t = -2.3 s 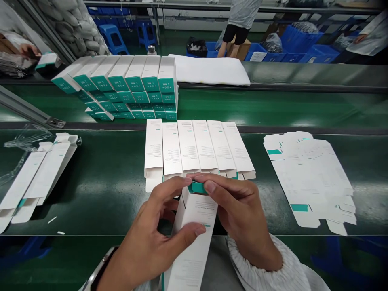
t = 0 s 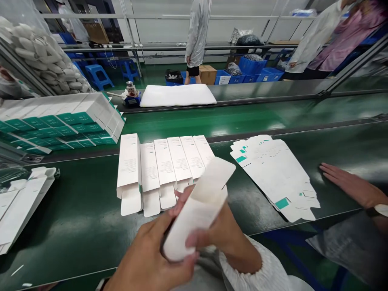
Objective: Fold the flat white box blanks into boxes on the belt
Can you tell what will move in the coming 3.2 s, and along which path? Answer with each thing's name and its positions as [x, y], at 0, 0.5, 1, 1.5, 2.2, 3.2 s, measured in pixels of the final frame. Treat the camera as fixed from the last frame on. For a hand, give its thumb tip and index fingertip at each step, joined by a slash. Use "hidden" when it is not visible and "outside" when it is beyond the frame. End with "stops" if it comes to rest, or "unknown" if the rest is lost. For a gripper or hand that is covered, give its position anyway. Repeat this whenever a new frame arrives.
white and teal carton: [197, 212] [189, 210] [180, 235] [182, 242] [171, 207] [166, 178]
row of folded white cartons: [165, 166] [165, 166] [165, 166] [165, 166] [165, 166] [179, 167]
left hand: [191, 250]/[185, 206] [190, 224]/[175, 190] [181, 224]/[160, 189] [191, 222]/[167, 186] [153, 204]/[132, 182] [124, 168]/[132, 160]
right hand: [188, 255]/[183, 203] [192, 204]/[193, 183] [192, 206]/[180, 193] [188, 196]/[184, 187] [169, 229]/[177, 170] [217, 164]/[209, 155]

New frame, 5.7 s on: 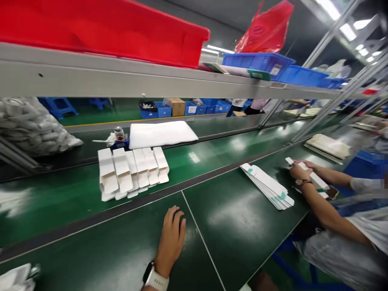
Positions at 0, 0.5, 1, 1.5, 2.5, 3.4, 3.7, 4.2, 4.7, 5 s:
left hand: [183, 219]/[184, 213] outside outside unknown

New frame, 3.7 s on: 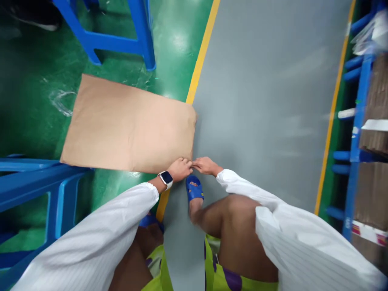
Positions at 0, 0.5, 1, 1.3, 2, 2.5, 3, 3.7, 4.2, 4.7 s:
brown paper package of box blanks: [130, 127] [132, 132] [131, 132] [132, 129] [131, 131] [129, 132] [130, 132] [133, 135] [125, 145] [121, 148]
torn brown wrapping paper: hidden hidden hidden hidden hidden hidden hidden hidden [190, 99] [39, 137]
left hand: [191, 177]/[191, 172] [182, 174]/[184, 167] [170, 159]/[166, 155] [174, 149]/[170, 146] [104, 135]/[99, 134] [166, 155]/[167, 149] [160, 153]/[163, 147] [145, 166]/[142, 161] [43, 145]/[37, 146] [6, 125]/[23, 122]
right hand: [191, 171]/[191, 168] [192, 164]/[191, 156] [188, 157]/[190, 153] [175, 150]/[174, 137] [168, 153]/[167, 132] [181, 123]/[184, 120] [182, 124]/[187, 115] [169, 133]/[171, 122] [188, 80]/[186, 78] [69, 173]/[63, 157]

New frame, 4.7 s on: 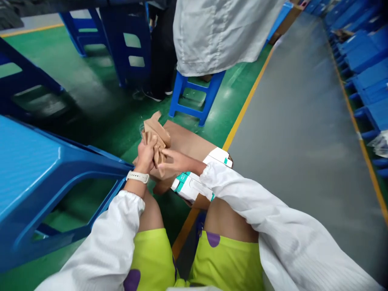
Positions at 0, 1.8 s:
torn brown wrapping paper: [156, 141] [158, 151]
left hand: [150, 132]/[152, 133] [160, 134]/[157, 131]
right hand: [158, 166]/[156, 156] [158, 145]/[157, 144]

